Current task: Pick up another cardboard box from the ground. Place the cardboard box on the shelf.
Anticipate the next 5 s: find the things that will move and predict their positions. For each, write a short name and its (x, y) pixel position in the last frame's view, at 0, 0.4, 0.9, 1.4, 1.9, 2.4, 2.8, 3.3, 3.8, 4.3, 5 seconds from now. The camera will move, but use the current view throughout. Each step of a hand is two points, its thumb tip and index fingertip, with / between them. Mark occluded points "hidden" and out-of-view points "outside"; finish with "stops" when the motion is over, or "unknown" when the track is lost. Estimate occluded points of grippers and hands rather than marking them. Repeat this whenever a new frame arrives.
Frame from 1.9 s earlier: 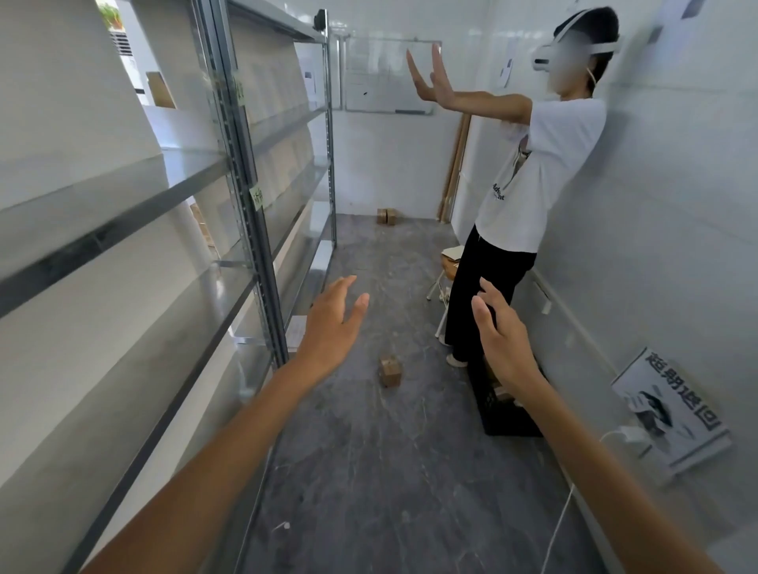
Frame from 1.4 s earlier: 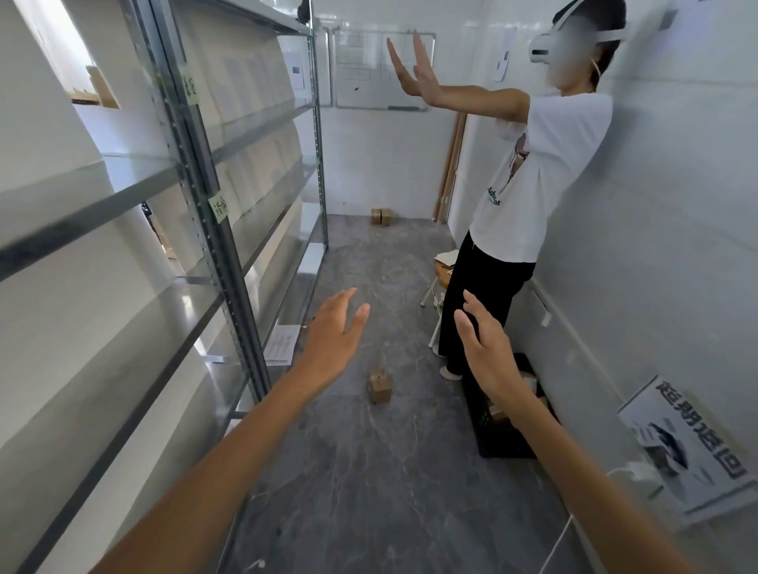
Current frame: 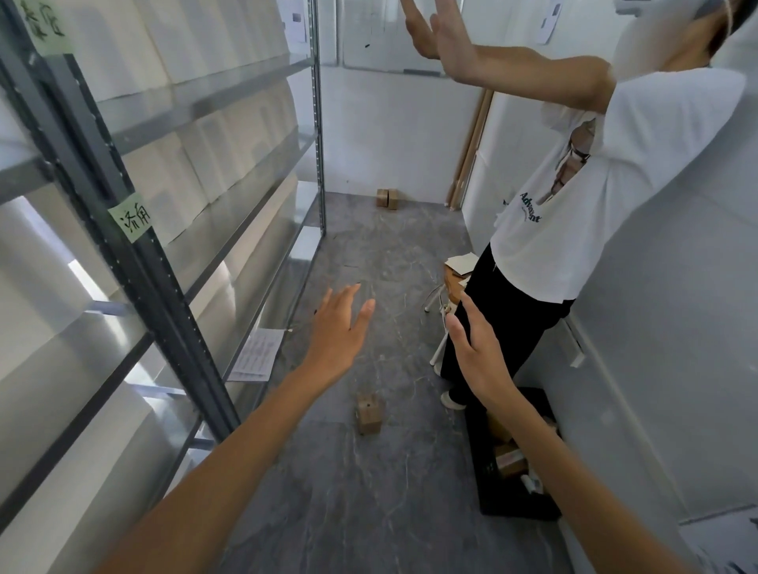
small brown cardboard box with green note: (370, 413) (370, 413) (370, 413) (370, 413) (366, 409) (364, 338) (350, 227) (327, 159) (217, 156) outside hidden
left hand: (369, 300)/(356, 283) (377, 286)/(364, 278) (366, 318)/(357, 319) (356, 395)/(352, 391) (361, 415)/(361, 409) (350, 338)/(350, 333) (331, 224)/(330, 221) (307, 154)/(303, 151) (203, 166)/(199, 164) outside unknown
right hand: (447, 311)/(460, 288) (438, 292)/(447, 281) (417, 316)/(421, 314) (392, 390)/(391, 395) (372, 399)/(369, 400) (379, 332)/(373, 326) (372, 217)/(363, 210) (344, 150)/(336, 142) (243, 141)/(225, 123) outside unknown

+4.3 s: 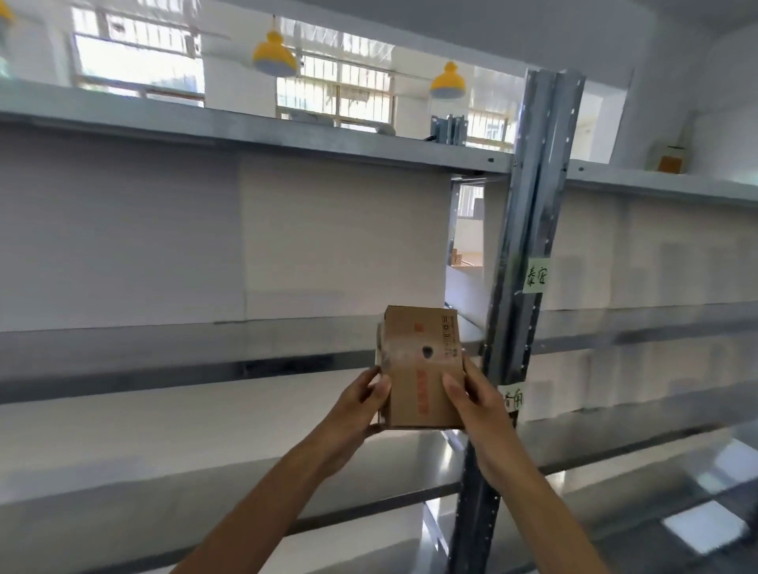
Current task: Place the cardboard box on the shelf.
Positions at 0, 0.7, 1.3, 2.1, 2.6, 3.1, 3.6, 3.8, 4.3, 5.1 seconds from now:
small brown cardboard box with green note: (420, 367) (137, 373) (90, 327) outside outside outside outside outside outside outside
left hand: (395, 377)/(400, 364) (75, 397)/(122, 376) (35, 344)/(61, 333) outside/(10, 277) outside outside outside outside outside outside
right hand: (444, 373)/(444, 345) (157, 376)/(183, 339) (99, 330)/(125, 296) outside/(42, 265) (25, 293)/(32, 285) (14, 300)/(53, 273) (7, 303)/(63, 274) outside/(61, 273) outside/(5, 273) outside/(56, 305)

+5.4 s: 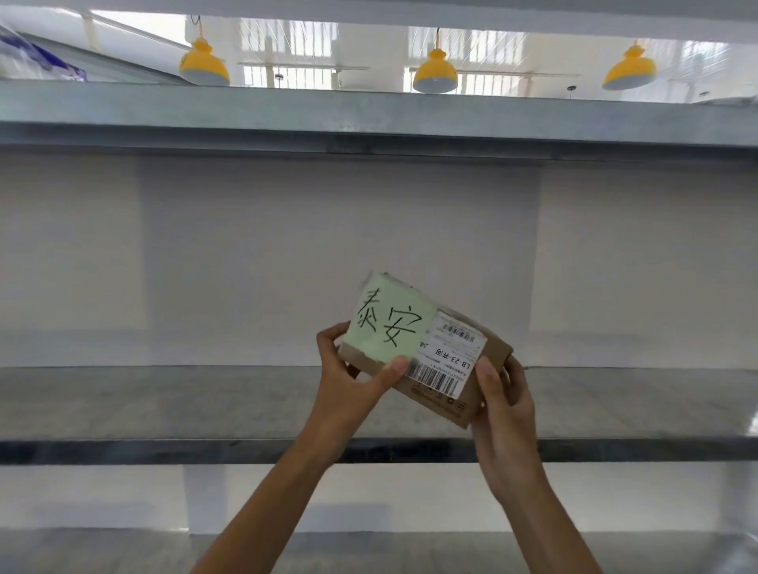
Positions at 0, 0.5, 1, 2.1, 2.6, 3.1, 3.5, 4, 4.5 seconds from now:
small brown cardboard box with green note: (424, 350) (441, 332) (445, 348) (185, 396) outside outside outside outside outside
left hand: (413, 369)/(364, 329) (405, 358)/(388, 331) (396, 364)/(386, 347) (83, 447)/(97, 395) outside outside outside outside outside
right hand: (476, 364)/(481, 337) (498, 331)/(485, 304) (498, 347)/(492, 318) (254, 393)/(263, 375) (12, 469)/(67, 426) outside outside outside outside

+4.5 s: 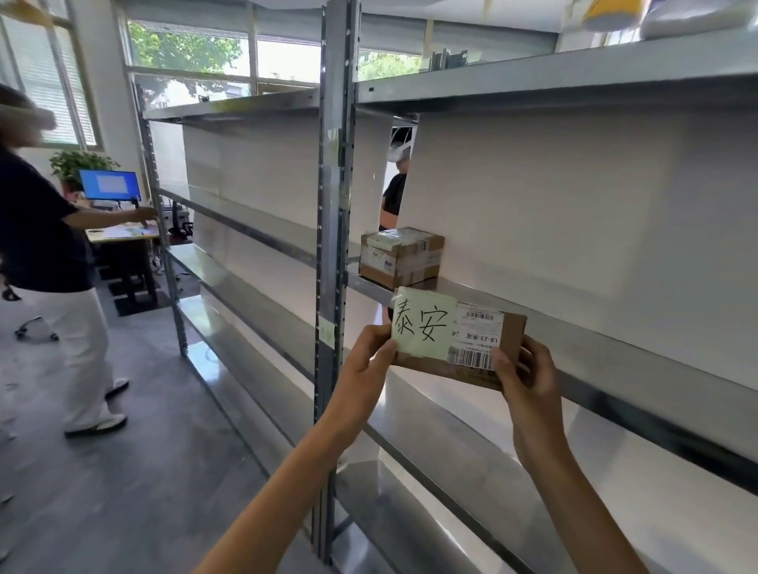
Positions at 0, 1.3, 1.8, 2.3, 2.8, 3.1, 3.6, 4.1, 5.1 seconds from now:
small brown cardboard box with green note: (456, 338) (382, 283) (387, 269) (355, 289) (335, 304) (324, 332) (333, 366) (349, 352) (383, 372)
left hand: (390, 339)/(402, 335) (338, 282)/(350, 276) (343, 274)/(360, 263) (313, 293)/(332, 278) (291, 306)/(311, 291) (275, 326)/(301, 314) (292, 356)/(312, 351) (321, 346)/(337, 338) (361, 366)/(369, 360)
right hand: (494, 349)/(512, 329) (405, 291)/(423, 282) (411, 278)/(431, 267) (375, 305)/(400, 297) (354, 321)/(382, 313) (341, 354)/(367, 348) (349, 386)/(371, 382) (366, 362)/(376, 361) (397, 375)/(407, 382)

